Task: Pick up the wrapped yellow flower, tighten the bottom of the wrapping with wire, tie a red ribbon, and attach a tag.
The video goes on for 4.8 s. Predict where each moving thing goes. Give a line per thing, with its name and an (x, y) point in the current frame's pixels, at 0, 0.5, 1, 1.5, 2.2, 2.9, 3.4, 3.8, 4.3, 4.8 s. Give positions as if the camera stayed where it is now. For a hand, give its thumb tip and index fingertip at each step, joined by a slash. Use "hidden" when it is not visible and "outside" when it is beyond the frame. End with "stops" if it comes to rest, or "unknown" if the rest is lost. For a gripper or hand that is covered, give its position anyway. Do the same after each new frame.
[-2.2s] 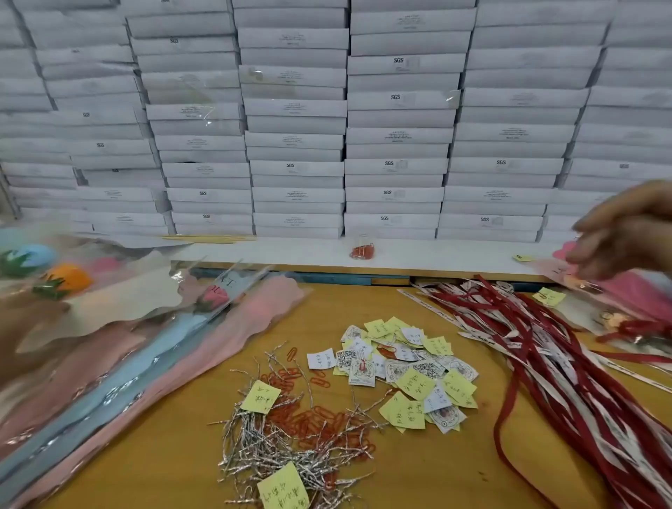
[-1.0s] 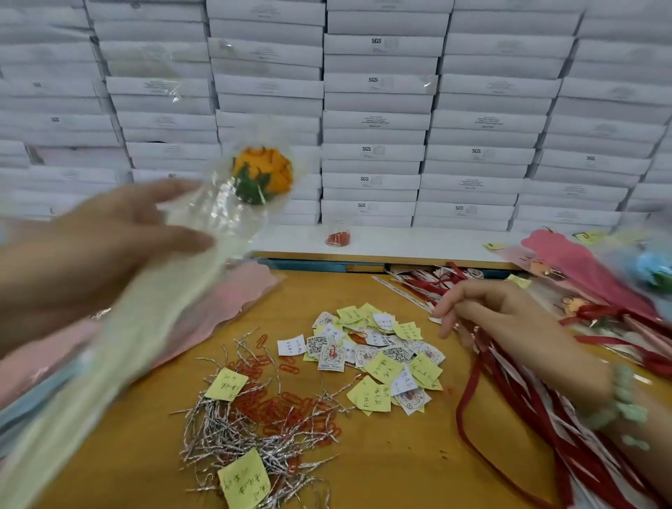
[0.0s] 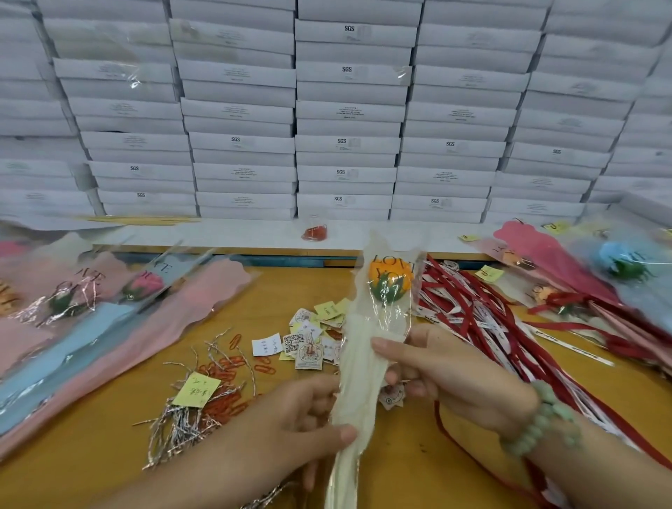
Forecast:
yellow flower in cream and clear wrapping: (362, 373) (334, 366) (303, 352) (300, 354) (305, 356) (312, 358) (318, 357) (313, 364) (311, 359) (314, 356)
silver wire twist tie: hidden hidden hidden hidden (326, 407) (336, 369) (336, 369) (330, 373) (327, 371) (336, 363)
left hand: (364, 425)/(373, 387) (341, 417)/(344, 361) (315, 368)/(318, 332) (311, 366)/(317, 334) (310, 365)/(319, 329) (316, 366)/(320, 330) (321, 375)/(321, 332) (316, 378)/(312, 362) (313, 367)/(303, 347) (313, 367)/(305, 337)
right hand: (369, 346)/(358, 351) (371, 362)/(354, 351) (310, 414)/(296, 395) (313, 400)/(317, 387) (322, 404)/(316, 400) (340, 372)/(336, 377) (334, 366)/(333, 371) (330, 369)/(331, 378) (325, 371)/(324, 379) (325, 371)/(318, 372)

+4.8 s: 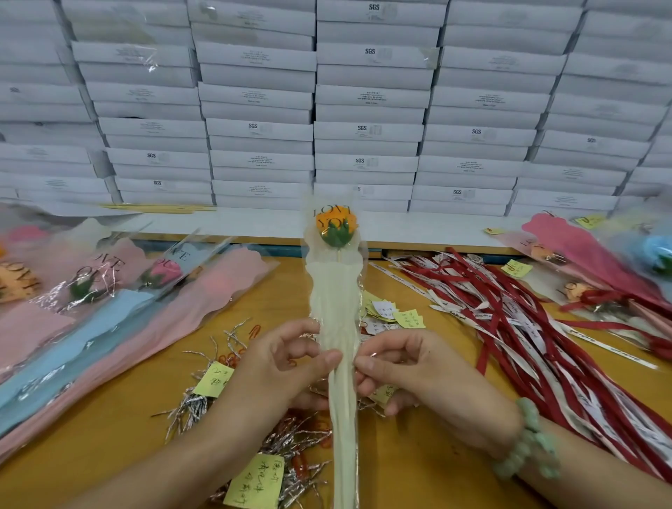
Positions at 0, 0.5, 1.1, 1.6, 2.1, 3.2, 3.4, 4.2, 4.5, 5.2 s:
yellow flower in cream and clear wrapping: (340, 349) (343, 350) (350, 355) (352, 368) (354, 361) (361, 356) (363, 356) (345, 354) (339, 353) (344, 349)
silver wire twist tie: (365, 358) (382, 429) (382, 429) (382, 429) (382, 429) (382, 429) (382, 429) (382, 429) (388, 445) (347, 355)
left hand: (341, 362)/(329, 329) (340, 358)/(329, 319) (346, 370)/(346, 355) (346, 373)/(345, 382) (351, 372)/(350, 374) (357, 373)/(349, 369) (357, 367)/(354, 369) (341, 364)/(339, 352) stops
right hand: (354, 366)/(345, 367) (376, 374)/(376, 379) (353, 367)/(346, 361) (359, 372)/(352, 364) (355, 370)/(351, 363) (353, 364)/(354, 362) (354, 362)/(367, 365) (377, 439)/(366, 425) (381, 438)/(373, 429) (356, 355)/(353, 365)

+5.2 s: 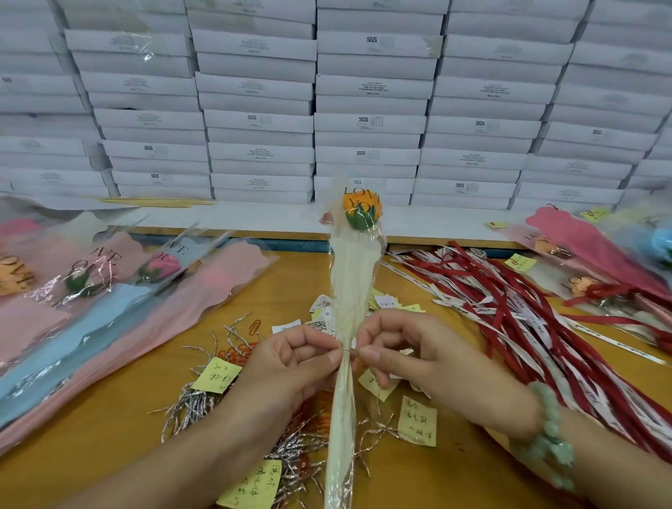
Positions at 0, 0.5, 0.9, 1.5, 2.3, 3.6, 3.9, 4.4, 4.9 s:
yellow flower in cream and clear wrapping: (346, 344) (348, 343) (352, 339) (360, 341) (354, 338) (354, 343) (356, 343) (342, 345) (342, 349)
left hand: (342, 361)/(340, 347) (342, 362)/(340, 349) (350, 365)/(345, 351) (354, 372)/(354, 358) (348, 358)/(352, 353) (351, 366)/(348, 353) (365, 367)/(352, 346) (350, 358)/(337, 346) (350, 367)/(341, 354)
right hand: (359, 350)/(355, 360) (354, 355)/(362, 360) (350, 352)/(356, 336) (349, 363)/(350, 357) (363, 359)/(354, 349) (353, 360)/(353, 353) (355, 361)/(357, 358) (354, 364)/(355, 364) (363, 361)/(368, 367)

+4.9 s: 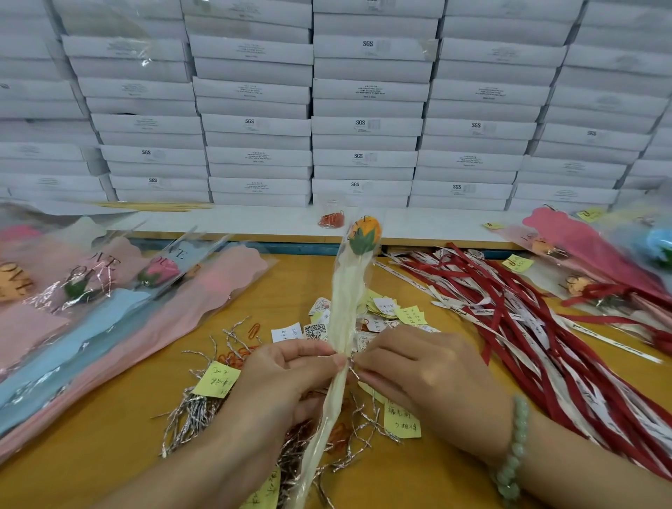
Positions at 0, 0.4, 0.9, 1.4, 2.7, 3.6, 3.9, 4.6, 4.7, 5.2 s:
yellow flower in cream and clear wrapping: (341, 352) (345, 351) (345, 349) (344, 348) (352, 334) (357, 340) (358, 340) (361, 323) (360, 324) (377, 347)
silver wire twist tie: (351, 366) (351, 360) (355, 355) (353, 357) (351, 363) (355, 352) (358, 349) (362, 341) (360, 339) (363, 352)
red ribbon: hidden hidden hidden hidden hidden hidden (506, 310) (462, 378) (451, 383) (408, 389)
left hand: (349, 370)/(340, 357) (353, 373)/(340, 352) (355, 369)/(341, 347) (357, 370)/(340, 347) (358, 366)/(342, 341) (368, 366)/(371, 363) (371, 377)/(370, 353) (378, 382)/(374, 350) (374, 377)/(370, 349) (388, 393)/(377, 373)
right hand: (362, 364)/(367, 370) (355, 360)/(361, 372) (357, 353)/(355, 352) (354, 367)/(354, 377) (344, 377)/(346, 370) (483, 291)/(507, 291) (489, 292)/(493, 284) (373, 335)/(380, 328) (372, 340)/(373, 337) (355, 354)/(345, 360)

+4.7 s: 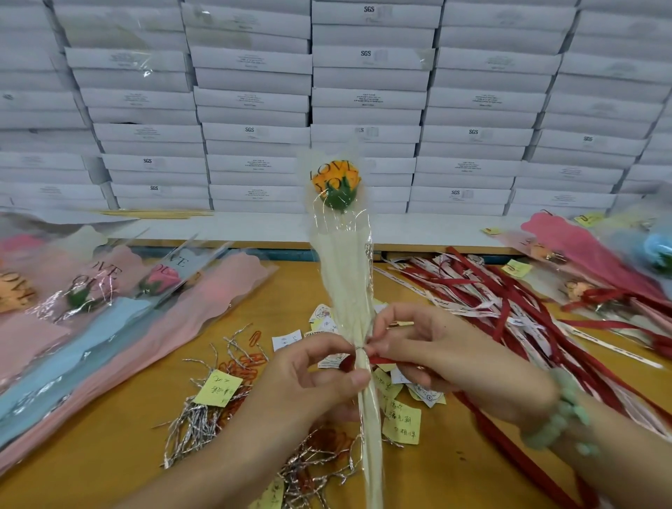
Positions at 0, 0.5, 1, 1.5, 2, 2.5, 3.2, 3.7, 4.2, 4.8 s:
yellow flower in cream and clear wrapping: (359, 336) (376, 358) (374, 384) (368, 388) stops
silver wire twist tie: (360, 347) (363, 360) (366, 375) (369, 393) (369, 393) (369, 393) hidden hidden hidden hidden
red ribbon: (452, 390) (408, 396) (356, 393) (384, 399) (396, 392) (406, 386) (387, 360) (367, 350) (352, 342) (364, 342)
left hand: (375, 385)/(371, 357) (389, 401)/(377, 381) (352, 382)/(306, 386) (351, 343)/(369, 344) (334, 318)/(363, 306) (383, 352)/(381, 316) (389, 363)/(397, 339) unknown
right hand: (372, 347)/(373, 344) (355, 362)/(346, 368) (355, 377)/(382, 396) (370, 381)/(394, 399) (377, 361)/(399, 384) (450, 259)/(438, 344) (370, 338)/(366, 358) unknown

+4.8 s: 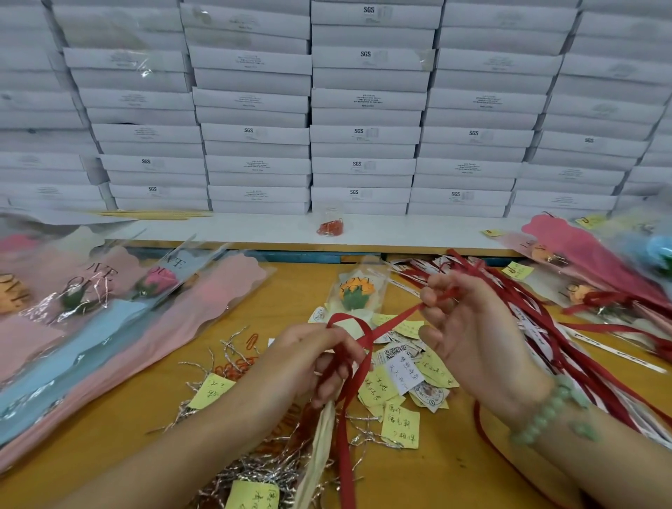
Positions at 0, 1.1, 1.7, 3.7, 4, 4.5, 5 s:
red ribbon: (362, 346) (338, 372) (341, 383) (355, 407) (359, 406) stops
left hand: (350, 330)/(366, 366) (342, 320)/(359, 334) (369, 354)/(378, 357) (252, 371)/(270, 321) (353, 429)/(354, 393) (343, 393)/(332, 391) (347, 392)/(304, 388)
right hand: (441, 276)/(428, 284) (360, 368)/(359, 354) (355, 377)/(348, 376) (386, 394)/(399, 396) (379, 412)/(388, 413) (384, 403)/(393, 413) (384, 404)/(393, 413)

